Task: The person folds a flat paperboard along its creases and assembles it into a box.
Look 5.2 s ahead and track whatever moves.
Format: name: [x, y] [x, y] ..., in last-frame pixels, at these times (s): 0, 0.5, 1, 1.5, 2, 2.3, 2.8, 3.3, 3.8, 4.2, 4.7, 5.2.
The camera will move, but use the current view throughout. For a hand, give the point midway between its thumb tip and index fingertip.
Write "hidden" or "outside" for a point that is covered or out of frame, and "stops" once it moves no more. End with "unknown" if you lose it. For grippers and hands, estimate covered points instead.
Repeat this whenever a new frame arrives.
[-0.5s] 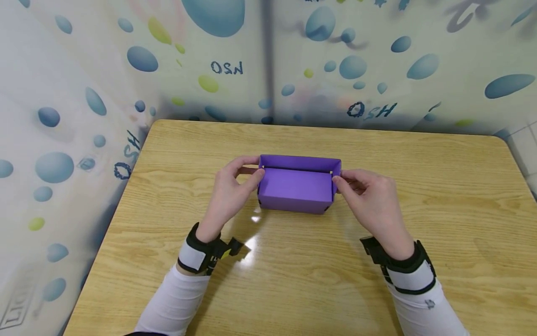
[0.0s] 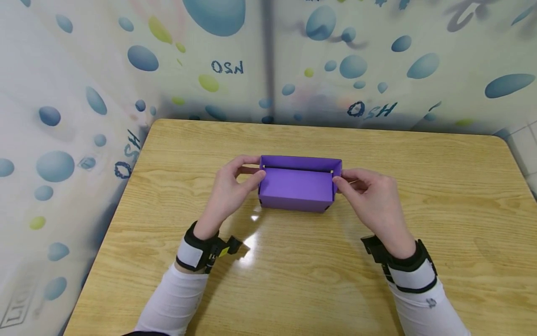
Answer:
left hand: [270, 168] [269, 170] [268, 170] [269, 171] [282, 173] [287, 181] [286, 183] [286, 185] stops
right hand: [342, 178] [342, 179] [340, 185] [340, 186] [330, 180] [323, 184] [324, 187] [324, 188] [323, 190] stops

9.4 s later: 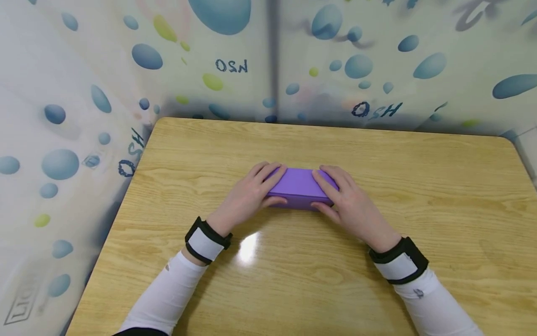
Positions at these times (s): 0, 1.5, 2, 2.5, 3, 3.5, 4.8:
purple paperboard box: [300, 188] [302, 186] [302, 180] [302, 181] [303, 181] [305, 175] [308, 154]
left hand: [293, 185] [292, 183] [290, 177] [292, 177] [290, 170] [288, 166] [292, 149]
right hand: [318, 190] [324, 187] [327, 183] [325, 184] [333, 173] [333, 169] [334, 152]

